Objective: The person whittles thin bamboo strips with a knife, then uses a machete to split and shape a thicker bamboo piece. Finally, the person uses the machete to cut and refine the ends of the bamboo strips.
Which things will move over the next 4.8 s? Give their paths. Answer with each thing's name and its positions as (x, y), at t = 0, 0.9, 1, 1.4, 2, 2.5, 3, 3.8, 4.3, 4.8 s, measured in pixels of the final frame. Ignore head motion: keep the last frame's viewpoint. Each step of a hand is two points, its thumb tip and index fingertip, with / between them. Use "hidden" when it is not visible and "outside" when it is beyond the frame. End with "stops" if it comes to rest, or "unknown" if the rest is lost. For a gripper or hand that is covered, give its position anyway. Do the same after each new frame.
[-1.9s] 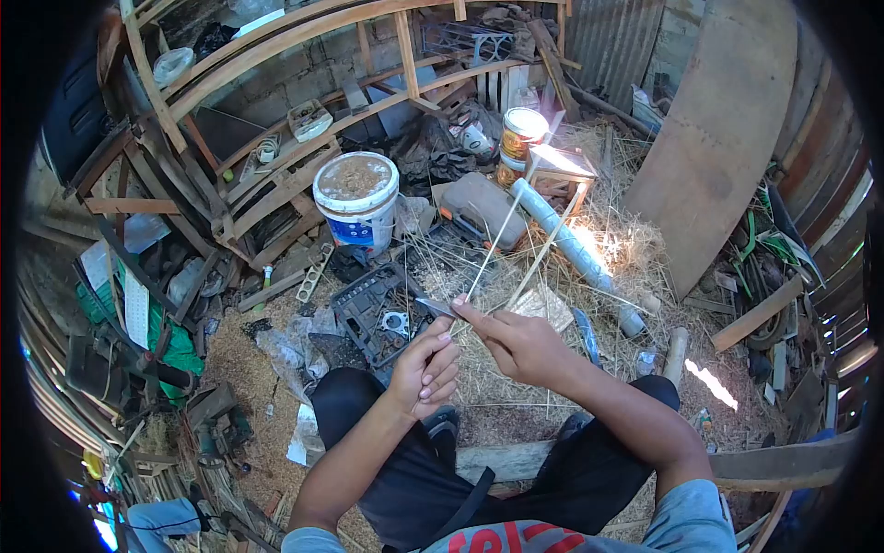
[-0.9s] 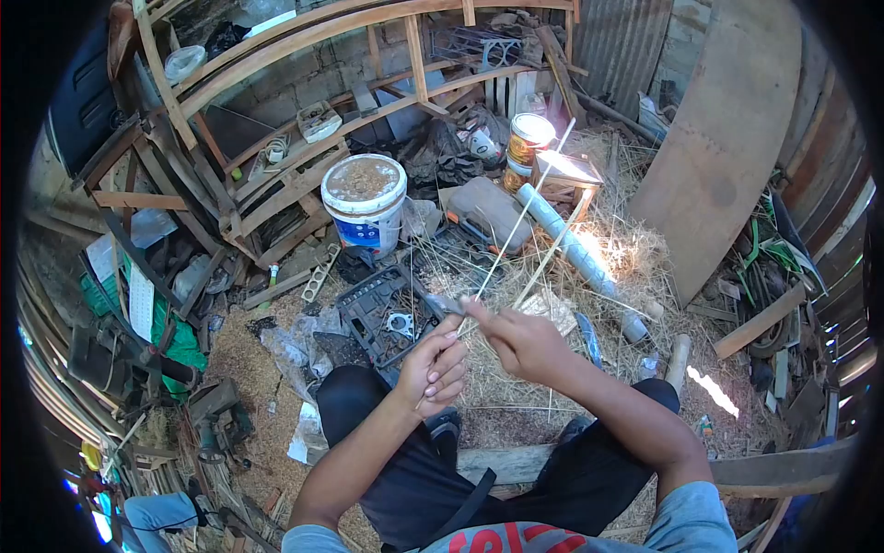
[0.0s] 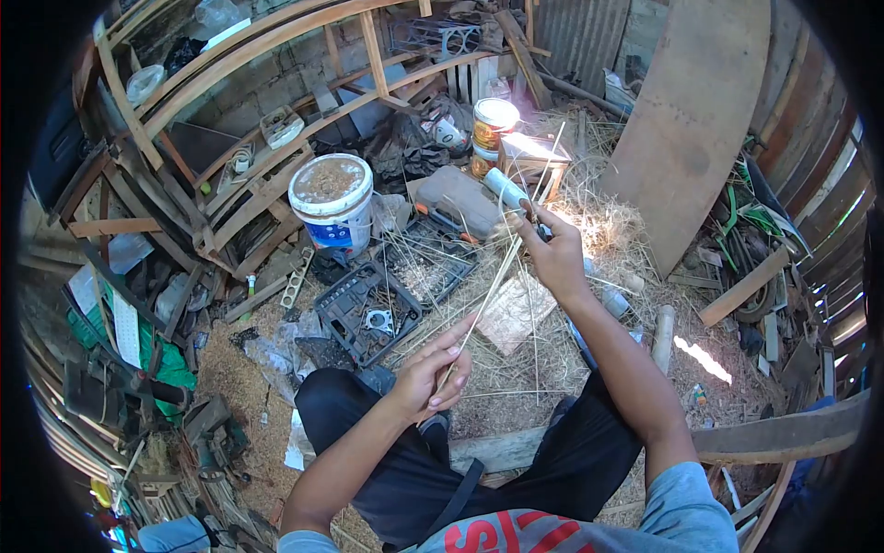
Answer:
thin bamboo strip: (506, 260) (446, 263) (452, 273) (441, 269) (443, 272) (418, 233) (372, 196) (435, 220) (449, 233) (439, 234)
small whittling knife: (536, 221) (424, 286) (453, 248) (445, 273) (438, 281) (517, 241) (613, 197) (445, 254) (426, 300) (424, 298)
left hand: (457, 350)/(472, 317) (416, 336)/(435, 299) (421, 345)/(442, 303) (414, 333)/(430, 297) (413, 336)/(434, 298) (405, 310)/(422, 289) (388, 258)/(398, 248) (434, 280)/(441, 261) (437, 309)/(441, 262) (437, 317)/(436, 256)
right hand: (518, 223)/(526, 205) (469, 311)/(436, 282) (481, 276)/(457, 246) (470, 300)/(450, 270) (473, 304)/(444, 276) (503, 242)/(505, 229) (600, 197)/(591, 181) (475, 290)/(453, 249) (479, 324)/(435, 291) (480, 322)/(435, 292)

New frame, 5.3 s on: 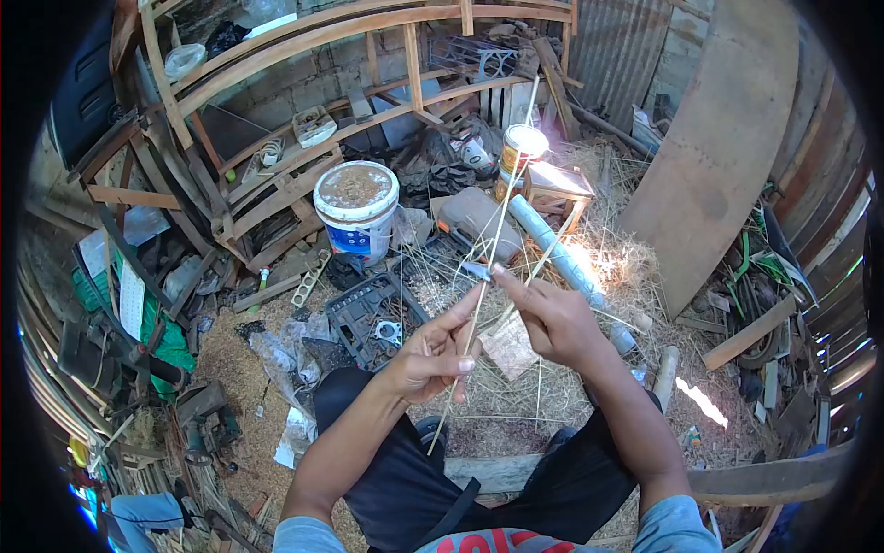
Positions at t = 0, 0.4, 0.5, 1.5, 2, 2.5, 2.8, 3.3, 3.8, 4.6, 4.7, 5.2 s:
thin bamboo strip: (490, 265) (486, 271) (473, 271) (508, 303) (481, 286) (500, 308) (482, 288) (483, 301) (511, 308) (492, 415) (509, 371) (465, 295)
small whittling knife: (485, 272) (464, 320) (449, 334) (538, 234) (452, 337) (534, 236) (530, 255) (479, 281) (544, 241) (693, 231) (687, 233) (503, 276)
left hand: (471, 363)/(480, 286) (471, 360)/(478, 287) (462, 345)/(464, 278) (483, 378)/(508, 312) (475, 348)/(478, 297) (479, 374)/(499, 313) (471, 341)/(482, 296) (471, 354)/(485, 301) (479, 382)/(500, 328) (435, 454)/(476, 409) (438, 435)/(469, 393) (458, 352)/(466, 312)
right hand: (522, 311)/(497, 270) (516, 337)/(484, 303) (501, 355)/(465, 324) (554, 265)/(545, 225) (508, 354)/(470, 325) (551, 273)/(540, 234) (535, 276)/(530, 250) (515, 312)/(491, 276) (565, 271)/(550, 246) (682, 227)/(687, 211) (686, 231)/(686, 219) (510, 316)/(509, 275)

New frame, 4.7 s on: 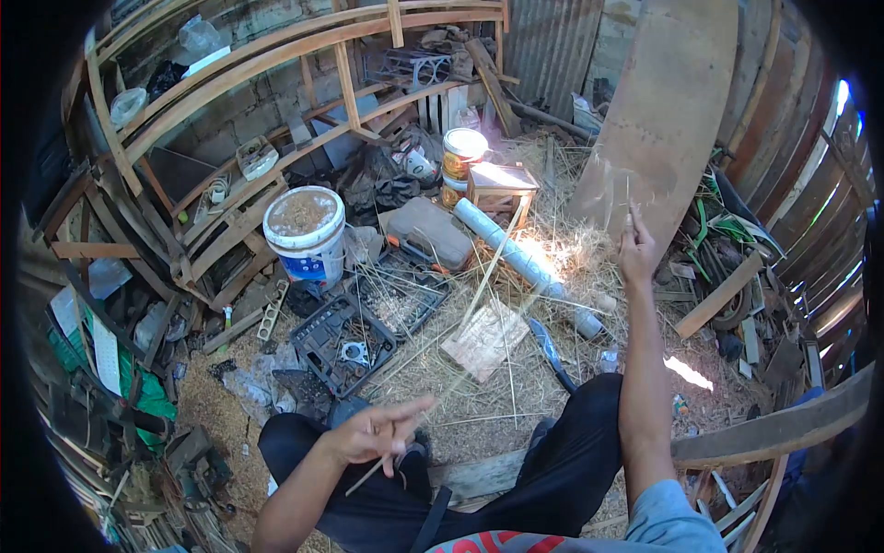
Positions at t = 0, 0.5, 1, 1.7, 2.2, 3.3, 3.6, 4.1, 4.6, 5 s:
thin bamboo strip: (463, 375) (404, 307) (410, 326) (396, 324) (390, 315) (408, 333) (405, 342) (438, 348) (448, 344) (472, 318)
small whittling knife: (630, 210) (437, 284) (405, 320) (386, 375) (383, 373) (405, 345) (395, 356) (471, 251) (474, 280) (498, 271)
left hand: (403, 447)/(428, 402) (405, 364)/(410, 324) (407, 385)/(412, 327) (393, 385)/(397, 325) (396, 385)/(390, 321) (403, 401)/(409, 340) (399, 426)/(407, 339) (419, 443)/(429, 354) (431, 423)/(445, 365) (433, 398)/(447, 373)
right hand: (628, 209)/(627, 197) (451, 322)/(443, 282) (446, 350)/(413, 315) (432, 396)/(392, 371) (437, 385)/(392, 369) (456, 365)/(412, 339) (447, 376)/(402, 350) (470, 289)/(470, 253) (454, 301)/(455, 313) (478, 278)/(467, 282)

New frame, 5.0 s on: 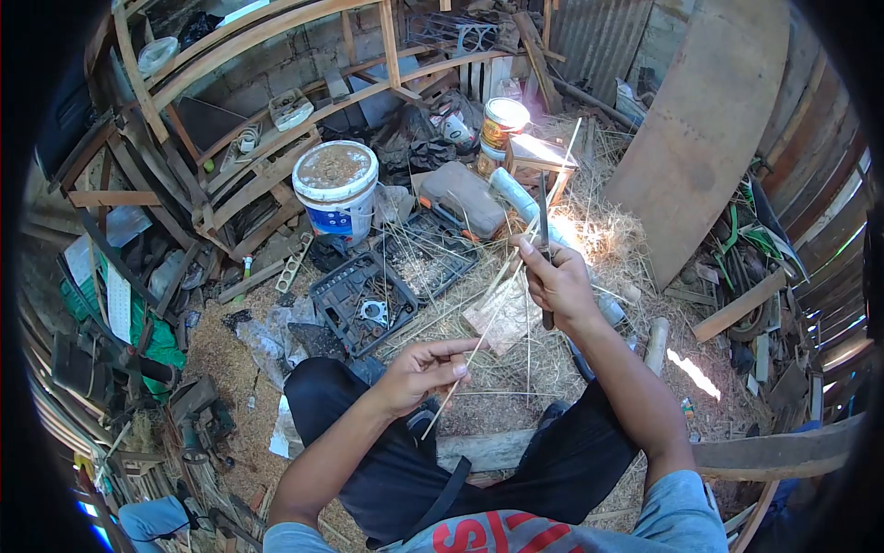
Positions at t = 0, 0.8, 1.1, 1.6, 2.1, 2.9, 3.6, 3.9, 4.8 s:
thin bamboo strip: (512, 286) (477, 305) (482, 315) (435, 297) (431, 317) (473, 335) (448, 313) (437, 313) (446, 320)
small whittling knife: (544, 241) (498, 264) (528, 246) (420, 324) (427, 307) (590, 196) (454, 269) (455, 301) (496, 222)
left hand: (463, 367)/(478, 342) (460, 360)/(470, 352) (462, 364)/(473, 354) (424, 334)/(433, 290) (424, 370)/(437, 291) (444, 399)/(472, 332) (428, 359)/(449, 307) (424, 342)/(437, 301) (424, 358)/(448, 309)
right hand: (524, 245)/(511, 248) (482, 287)/(464, 275) (505, 258)/(490, 253) (464, 352)/(431, 317) (476, 335)/(438, 301) (583, 216)/(584, 184) (485, 307)/(464, 265) (486, 331)/(454, 296) (514, 273)/(501, 225)

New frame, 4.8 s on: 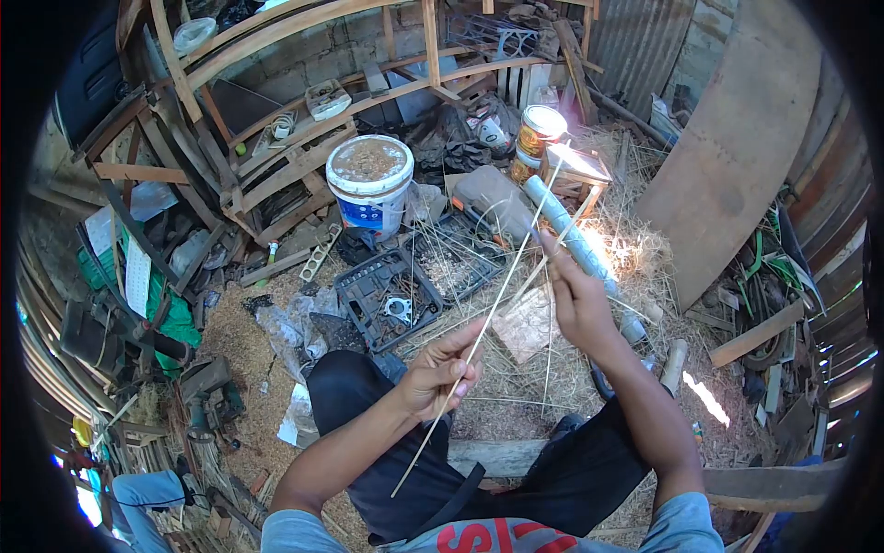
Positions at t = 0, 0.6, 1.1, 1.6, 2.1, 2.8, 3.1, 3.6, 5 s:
thin bamboo strip: (485, 326) (479, 323) (499, 339) (475, 318) (510, 342) (525, 330) (511, 340) (508, 343) (469, 318)
small whittling knife: (540, 232) (487, 289) (605, 213) (457, 347) (582, 237) (593, 247) (572, 261) (570, 261) (449, 363)
left hand: (460, 364)/(486, 316) (461, 369)/(483, 310) (472, 377)/(499, 330) (459, 354)/(472, 307) (480, 388)/(508, 340) (497, 381)/(515, 360) (494, 369)/(511, 362) (487, 369)/(510, 357) (459, 376)/(471, 300)
right hand: (553, 285)/(545, 236) (523, 323)/(498, 284) (607, 237)/(606, 205) (503, 374)/(471, 340) (584, 258)/(584, 221) (567, 258)/(565, 258) (544, 282)/(541, 281) (544, 283)/(535, 279) (511, 376)/(463, 356)

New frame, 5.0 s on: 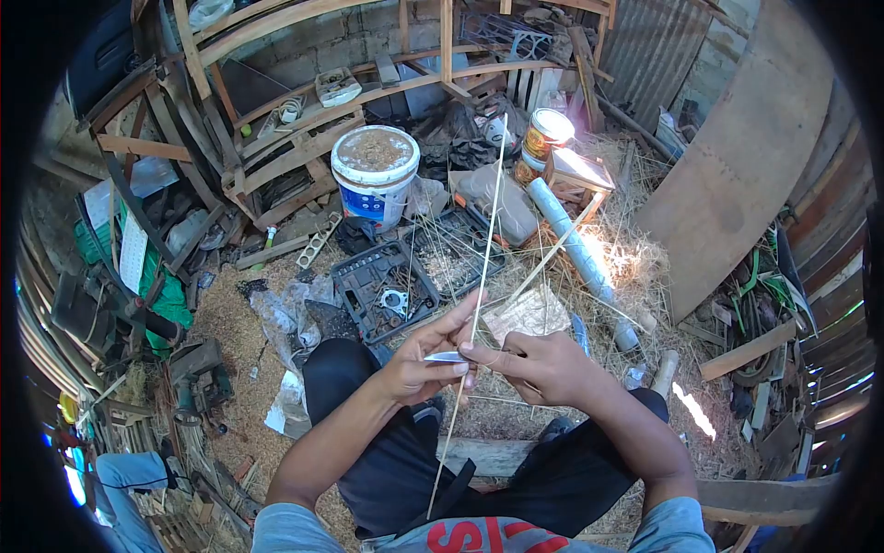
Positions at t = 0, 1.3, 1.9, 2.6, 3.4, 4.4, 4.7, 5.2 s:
thin bamboo strip: (477, 312) (475, 327) (503, 351) (510, 375) (485, 326) (472, 330) (476, 324) (493, 348)
small whittling knife: (453, 357) (466, 340) (536, 244) (670, 222) (476, 317) (461, 347) (462, 335) (529, 254)
left hand: (464, 369)/(479, 294) (459, 391)/(480, 298) (470, 433)/(507, 337) (465, 442)/(511, 369) (470, 372)/(488, 303) (463, 371)/(478, 307) (464, 367)/(481, 301) (471, 411)/(507, 327)
right hand: (514, 373)/(469, 350) (506, 362)/(475, 329) (556, 290)/(546, 249) (670, 227)/(674, 205) (522, 347)/(494, 309) (505, 370)/(471, 339) (512, 358)/(478, 327) (557, 294)/(541, 251)

